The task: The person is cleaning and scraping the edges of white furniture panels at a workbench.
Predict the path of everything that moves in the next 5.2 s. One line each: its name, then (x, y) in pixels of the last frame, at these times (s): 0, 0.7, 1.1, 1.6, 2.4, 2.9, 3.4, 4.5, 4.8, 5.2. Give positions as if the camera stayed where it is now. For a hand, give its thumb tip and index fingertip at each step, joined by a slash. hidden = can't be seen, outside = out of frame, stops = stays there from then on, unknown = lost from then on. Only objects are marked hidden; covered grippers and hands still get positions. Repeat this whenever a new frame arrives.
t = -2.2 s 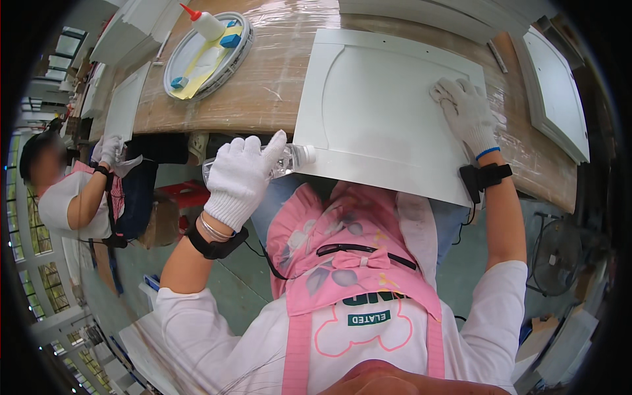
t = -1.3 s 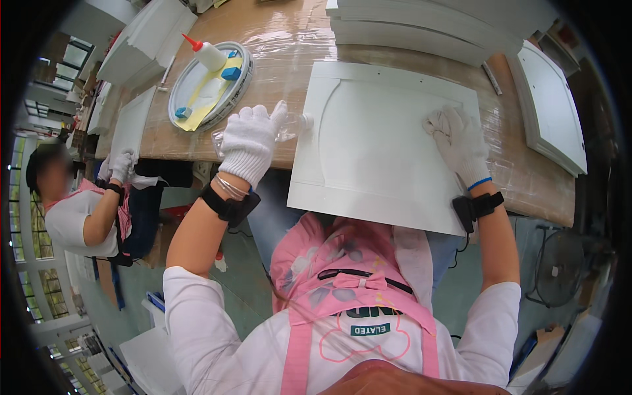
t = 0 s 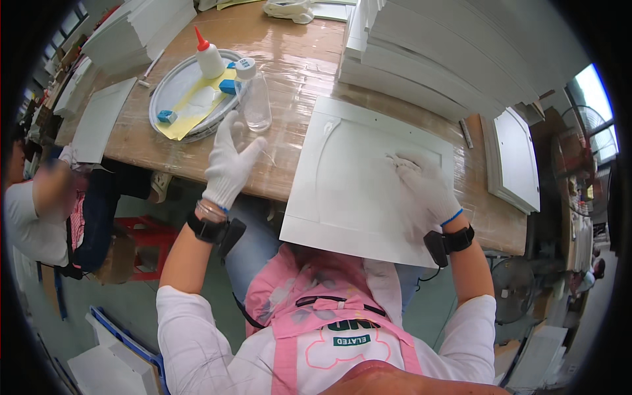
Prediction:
white cabinet door panel: (373, 181) (373, 180) (367, 179) (369, 177) (363, 172) (368, 169) (367, 175) (373, 180) (376, 187) (380, 187)
off-white cleaning rag: (410, 193) (350, 186) (342, 192) (320, 230) (311, 242) (299, 230) (315, 223) (353, 229) (419, 265) (426, 259)
left hand: (261, 140)/(233, 116) (294, 232)/(296, 248) (292, 232)/(296, 246) (293, 230)/(297, 244) (290, 228)/(297, 243) (292, 227)/(299, 241) (295, 233)/(300, 244) (254, 208)/(295, 213) (292, 209)/(300, 214) (288, 206)/(293, 212)
right hand: (397, 167)/(394, 157) (322, 116)/(325, 117) (321, 149)/(322, 146) (336, 248)/(325, 228) (324, 245)/(308, 226) (309, 232)/(298, 216) (302, 195)/(292, 179) (295, 247)/(293, 238) (442, 241)/(446, 235) (438, 238)/(439, 232)

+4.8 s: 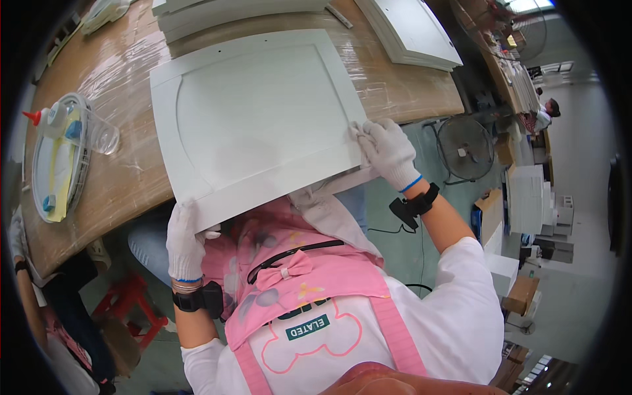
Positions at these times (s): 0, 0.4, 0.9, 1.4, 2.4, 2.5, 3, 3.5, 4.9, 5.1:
off-white cleaning rag: (351, 173) (356, 162) (333, 112) (339, 134) (331, 124) (333, 140) (331, 112) (356, 118) (366, 109) (368, 105)
left hand: (186, 199)/(199, 196) (181, 199)/(191, 200) (168, 199)/(177, 207) (168, 200)/(179, 206) (167, 200)/(178, 206) (168, 200)/(178, 206) (168, 201)/(178, 208) (170, 203)/(181, 210) stops
right hand: (362, 136)/(363, 128) (356, 135)/(355, 128) (340, 121)/(336, 115) (345, 129)/(340, 129) (334, 127)/(333, 120) (337, 132)/(336, 127) (334, 107)/(330, 105) (321, 84)/(319, 82) (325, 51)/(326, 50) (325, 40)/(326, 41)

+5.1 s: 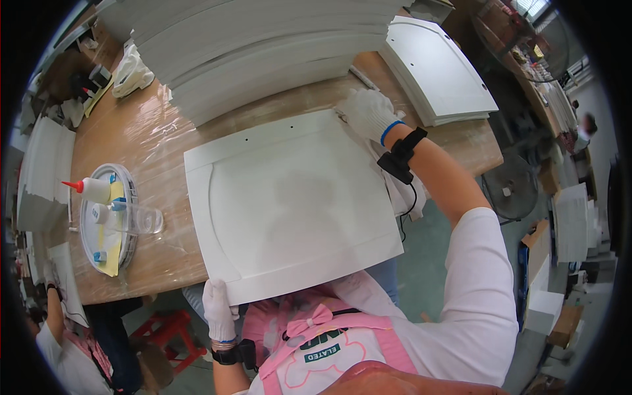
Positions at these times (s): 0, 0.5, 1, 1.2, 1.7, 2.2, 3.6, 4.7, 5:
clear plastic bottle with white cap: (131, 218) (131, 218) (131, 218) (131, 218) (131, 218) (131, 218) (131, 218) (128, 213) (164, 213)
off-white cleaning rag: (397, 183) (386, 160) (244, 175) (205, 207) (258, 200) (250, 202) (249, 207) (302, 199) (301, 188)
left hand: (213, 276)/(225, 282) (220, 276)/(231, 281) (249, 289)/(257, 287) (249, 291)/(259, 288) (254, 291)/(263, 289) (251, 290)/(261, 288) (251, 290)/(261, 288) (145, 208)/(113, 202) (174, 226)/(149, 197)
right hand: (348, 114)/(350, 113) (354, 117)/(355, 119) (214, 166)/(219, 154) (197, 212)/(203, 202) (209, 173)/(214, 168) (200, 176)/(201, 173) (199, 175)/(203, 171) (311, 170)/(299, 143) (311, 186)/(295, 166)

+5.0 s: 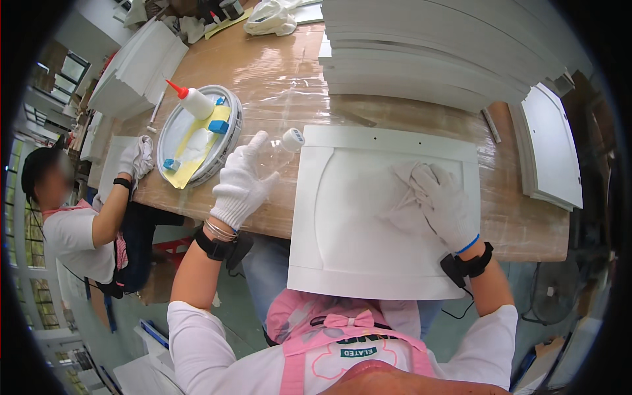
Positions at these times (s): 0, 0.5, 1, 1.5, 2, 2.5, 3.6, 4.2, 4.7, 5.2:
clear plastic bottle with white cap: (271, 156) (283, 147) (263, 158) (230, 138) stops
off-white cleaning rag: (410, 197) (408, 204) (409, 204) (366, 159) (314, 182) (316, 169) (401, 174) (489, 161) (384, 186) (373, 278)
left hand: (270, 173)/(260, 134) (263, 148)/(277, 121) (258, 172)/(248, 137) (256, 156)/(227, 139) (317, 266)/(327, 259) (322, 270)/(331, 258) (308, 265)/(313, 258) (293, 268)/(297, 262) (292, 260)/(309, 257) (266, 252)/(310, 252)
right hand: (419, 199)/(414, 175) (426, 206)/(418, 187) (426, 205)/(420, 185) (379, 143)/(369, 123) (308, 159)/(311, 152) (316, 140)/(318, 135) (382, 150)/(378, 143) (498, 143)/(495, 138) (363, 173)/(363, 155) (369, 318)/(352, 307)

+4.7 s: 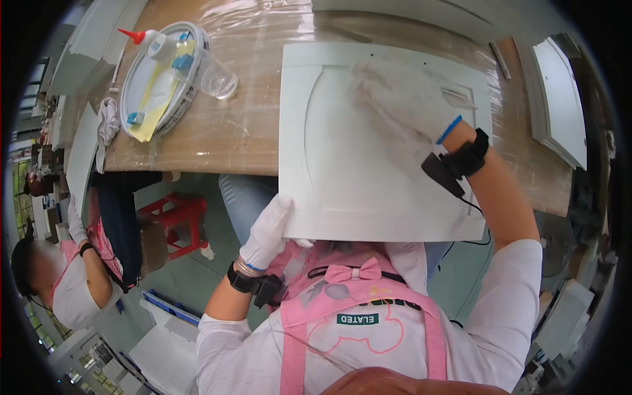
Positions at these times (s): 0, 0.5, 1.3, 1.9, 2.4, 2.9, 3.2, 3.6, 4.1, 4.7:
white cabinet door panel: (380, 141) (382, 141) (390, 137) (394, 161) (408, 107) (390, 164) (390, 171) (377, 164) (385, 169) (372, 171)
off-white cleaning rag: (390, 109) (387, 207) (453, 208) (488, 155) (562, 222) (458, 248) (514, 196) (424, 102) (490, 106) (503, 99)
thin metal scraper blade: (353, 34) (353, 34) (353, 34) (353, 34) (353, 34) (353, 34) (353, 34) (353, 34) (353, 34) (407, 73)
left hand: (285, 198)/(303, 193) (254, 192)/(305, 187) (273, 194)/(285, 184) (304, 219)/(306, 205) (258, 185)/(257, 168) (266, 210)/(283, 180) (280, 212)/(294, 187) (302, 223)/(302, 187) (307, 231)/(308, 197) (306, 228)/(314, 204)
right hand: (365, 92)/(362, 73) (378, 263)/(358, 250) (474, 227)/(477, 208) (511, 148)/(504, 142) (589, 241)/(590, 214) (472, 225)/(483, 203) (524, 197)/(529, 180) (425, 109)/(423, 96) (498, 85)/(500, 71) (354, 33)/(358, 33)

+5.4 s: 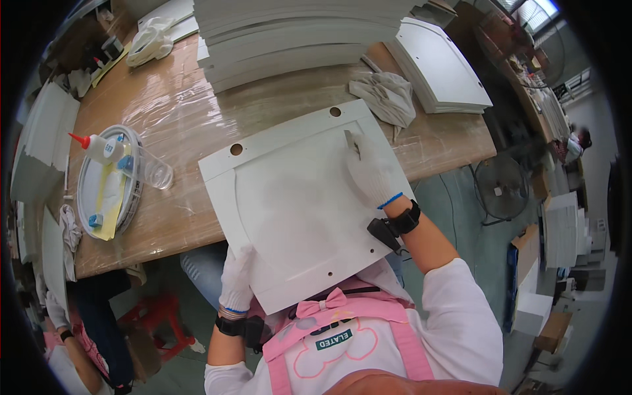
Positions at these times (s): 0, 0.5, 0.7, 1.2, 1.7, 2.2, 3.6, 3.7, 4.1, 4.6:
thin metal scraper blade: (350, 139) (350, 133) (349, 133) (338, 139) (347, 135) (339, 138) (356, 128) (356, 129) (355, 127) (354, 132)
right hand: (350, 152)/(350, 145) (352, 145)/(352, 136) (346, 148)/(346, 138) (342, 147)/(344, 143) (340, 145)/(341, 141) (346, 146)/(350, 141) (357, 137)/(357, 126) (358, 137)/(356, 125) (359, 134)/(358, 121) (355, 141)/(354, 126)

